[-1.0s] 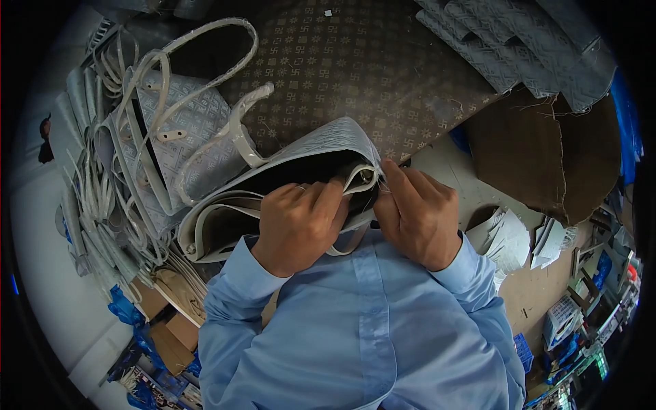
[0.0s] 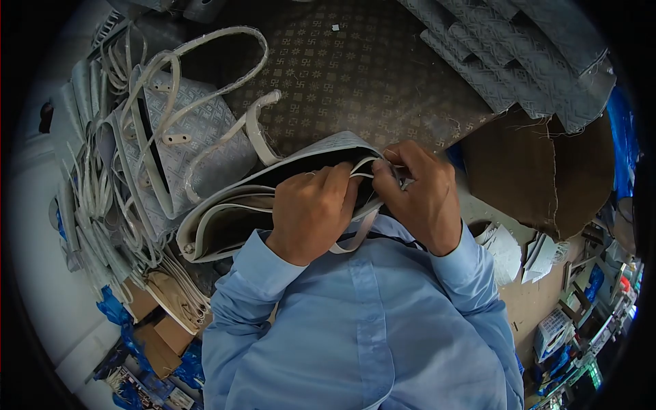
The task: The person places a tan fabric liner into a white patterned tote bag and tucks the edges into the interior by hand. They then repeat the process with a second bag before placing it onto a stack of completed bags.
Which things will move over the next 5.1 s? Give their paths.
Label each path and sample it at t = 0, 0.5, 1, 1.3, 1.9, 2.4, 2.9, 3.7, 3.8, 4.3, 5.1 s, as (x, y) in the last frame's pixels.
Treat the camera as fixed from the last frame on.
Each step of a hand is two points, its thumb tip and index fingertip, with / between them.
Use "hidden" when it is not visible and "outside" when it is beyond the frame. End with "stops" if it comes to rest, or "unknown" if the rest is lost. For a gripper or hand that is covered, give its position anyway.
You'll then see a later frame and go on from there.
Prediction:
white patterned tote bag: (277, 184) (281, 192) (292, 213) (263, 197) (278, 204) (340, 152) (319, 178) (298, 182) (282, 188) (337, 160) (342, 157)
tan fabric liner: (264, 207) (297, 200) (302, 205) (316, 211) (276, 216) (332, 161) (317, 188) (309, 191) (282, 197) (328, 155) (337, 154)
left hand: (354, 180)/(346, 175) (342, 207)/(313, 154) (376, 148)/(373, 151) (370, 158)/(362, 150) (395, 177)/(377, 182) (452, 192)/(436, 179) (430, 228)/(420, 222) (246, 183)/(225, 175) (178, 143)/(164, 138) (227, 198)/(225, 178) (288, 169)/(290, 156)
right hand: (381, 163)/(393, 162) (382, 162)/(396, 165) (389, 157)/(397, 156) (401, 148)/(406, 154) (382, 152)/(367, 147) (449, 169)/(440, 152) (446, 218)/(434, 207) (427, 235)/(416, 225) (423, 233)/(413, 224) (476, 127)/(467, 113) (402, 161)/(400, 146)

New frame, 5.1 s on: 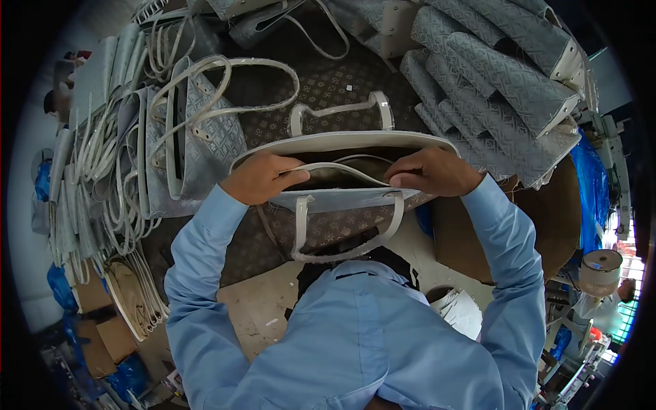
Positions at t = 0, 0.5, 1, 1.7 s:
white patterned tote bag: (346, 176) (344, 181) (369, 181) (348, 195)
tan fabric liner: (343, 173) (337, 180) (363, 182) (348, 198)
left hand: (305, 176)/(305, 171) (305, 180)/(312, 168) (347, 199)/(341, 194) (341, 231)/(331, 198)
right hand: (390, 182)/(388, 177) (379, 190)/(360, 177) (393, 195)/(384, 182) (393, 204)/(379, 199)

